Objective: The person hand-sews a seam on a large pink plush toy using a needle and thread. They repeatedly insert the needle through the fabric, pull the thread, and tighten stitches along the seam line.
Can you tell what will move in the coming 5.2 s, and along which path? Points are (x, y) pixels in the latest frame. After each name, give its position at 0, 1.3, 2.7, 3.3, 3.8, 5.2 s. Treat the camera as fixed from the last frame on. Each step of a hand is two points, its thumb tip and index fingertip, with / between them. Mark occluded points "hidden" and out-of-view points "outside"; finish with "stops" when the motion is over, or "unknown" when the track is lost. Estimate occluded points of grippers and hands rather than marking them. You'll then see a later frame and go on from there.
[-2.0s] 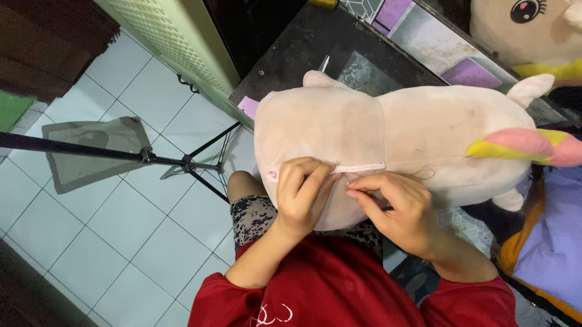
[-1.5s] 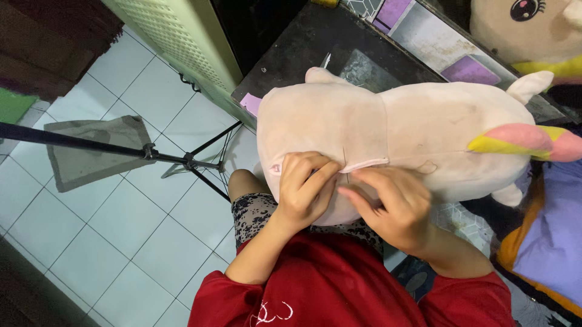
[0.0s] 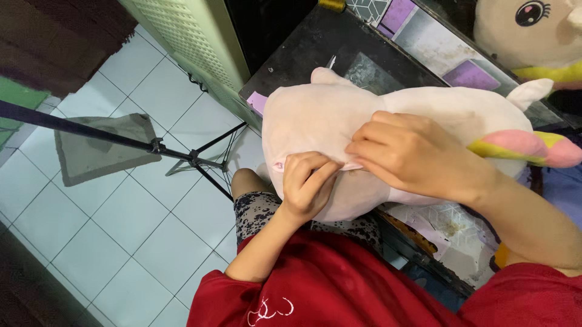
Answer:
sewing needle with thread: (347, 156) (434, 80) (379, 142) (378, 143) (377, 145) (357, 148)
left hand: (337, 168)/(337, 162) (337, 167)/(338, 161) (328, 160)/(322, 164) (331, 156)/(337, 144) (341, 181)/(345, 159) (334, 169)/(337, 164)
right hand: (363, 162)/(355, 152) (458, 86)/(448, 79) (372, 156)/(375, 153) (369, 158)/(372, 153) (368, 157)/(371, 153) (352, 161)/(355, 155)

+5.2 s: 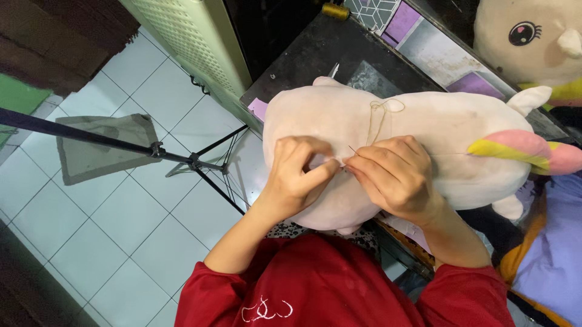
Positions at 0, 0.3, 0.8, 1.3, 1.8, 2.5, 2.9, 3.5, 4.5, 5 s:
sewing needle with thread: (354, 151) (355, 151) (356, 147) (356, 149) (363, 154) (353, 165) (351, 169) (347, 162) (344, 154) (344, 163)
left hand: (332, 172)/(335, 166) (344, 176)/(336, 166) (333, 176)/(335, 163) (344, 172)/(343, 154) (332, 175)/(338, 161) (332, 179)/(335, 174) (332, 178)/(336, 176) (334, 171)/(338, 160) stops
right hand: (349, 163)/(352, 158) (349, 165)/(351, 158) (351, 162)/(351, 155) (349, 160)/(353, 156) (382, 164)/(362, 158) (375, 161)/(363, 157) (376, 169)/(358, 158) (371, 154)/(351, 150) (359, 140)/(349, 133) (359, 149)/(348, 146)

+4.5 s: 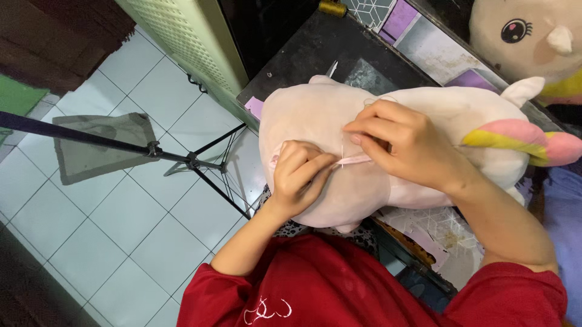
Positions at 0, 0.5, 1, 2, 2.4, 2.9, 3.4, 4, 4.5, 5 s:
sewing needle with thread: (343, 151) (343, 160) (341, 165) (438, 223) (399, 196) (361, 169) (378, 202) (375, 182) (373, 165) (380, 209)
right hand: (358, 138)/(347, 130) (358, 146)/(347, 143) (345, 175)/(342, 166) (479, 227)/(482, 216) (509, 176)/(521, 172) (366, 179)/(361, 167) (387, 209)/(386, 206) (560, 150)/(553, 153) (381, 171)/(373, 167) (396, 204)/(392, 200)

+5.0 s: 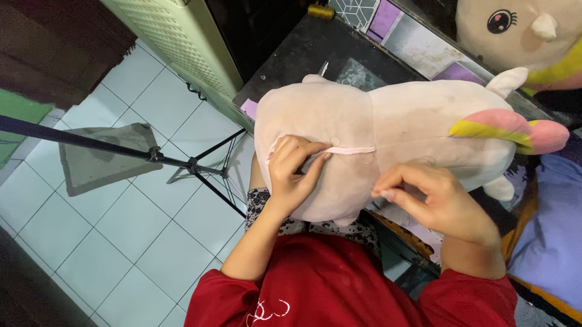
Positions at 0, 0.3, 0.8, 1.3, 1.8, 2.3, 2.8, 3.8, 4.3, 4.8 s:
pink unicorn plush toy: (384, 143) (384, 142) (382, 142) (383, 138) (384, 133) (382, 130) (382, 132) stops
sewing needle with thread: (374, 200) (379, 205) (378, 206) (388, 180) (347, 156) (344, 160) (344, 160) (343, 161) (340, 161) (355, 152)
left hand: (327, 156)/(326, 146) (327, 154)/(325, 147) (327, 153)/(324, 146) (323, 160)/(328, 154) (329, 170)/(336, 163) (330, 170)/(333, 164) (330, 169)/(332, 166) (332, 167)/(336, 168) (333, 164)/(336, 165) (330, 167)/(336, 163)
right hand: (389, 195)/(385, 191) (389, 201)/(392, 203) (396, 185)/(399, 188) (407, 188)/(406, 179) (366, 156)/(360, 148) (358, 162)/(353, 158) (359, 164)/(351, 158) (359, 163)/(350, 158) (358, 161)/(350, 155) (369, 156)/(366, 150)

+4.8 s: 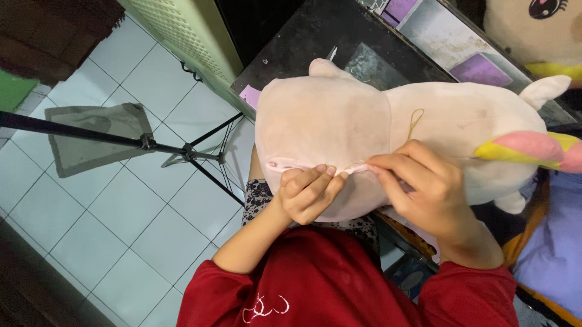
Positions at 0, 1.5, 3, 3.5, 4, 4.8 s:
pink unicorn plush toy: (396, 145) (393, 153) (393, 159) (395, 159) (412, 179) (412, 179)
sewing needle with thread: (365, 163) (370, 201) (479, 188) hidden hidden hidden
left hand: (337, 175)/(344, 173) (336, 166)/(337, 155) (334, 160)/(334, 153) (331, 157)/(331, 151) (385, 205)/(399, 186) (347, 246)/(353, 231)
right hand: (380, 166)/(377, 162) (374, 201)/(378, 199) (498, 196)/(504, 197) (563, 211)/(565, 204) (491, 194)/(481, 203) (529, 20)/(543, 40)

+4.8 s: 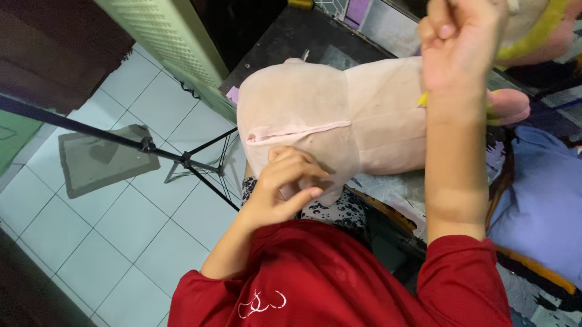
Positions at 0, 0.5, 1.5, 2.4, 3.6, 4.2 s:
pink unicorn plush toy: (364, 123) (364, 123) (348, 102) (348, 97) (351, 101) (349, 101)
sewing needle with thread: hidden (409, 50) (315, 118) (320, 121) (328, 132) (366, 139)
left hand: (318, 193)/(323, 179) (319, 198)/(325, 180) (297, 122)/(292, 117) (306, 127)/(302, 105) (304, 120)/(303, 114) (304, 114)/(302, 109)
right hand: outside/(467, 5) outside/(435, 12) (317, 117)/(313, 103) (326, 115)/(325, 111) (339, 122)/(337, 116) (376, 145)/(373, 137)

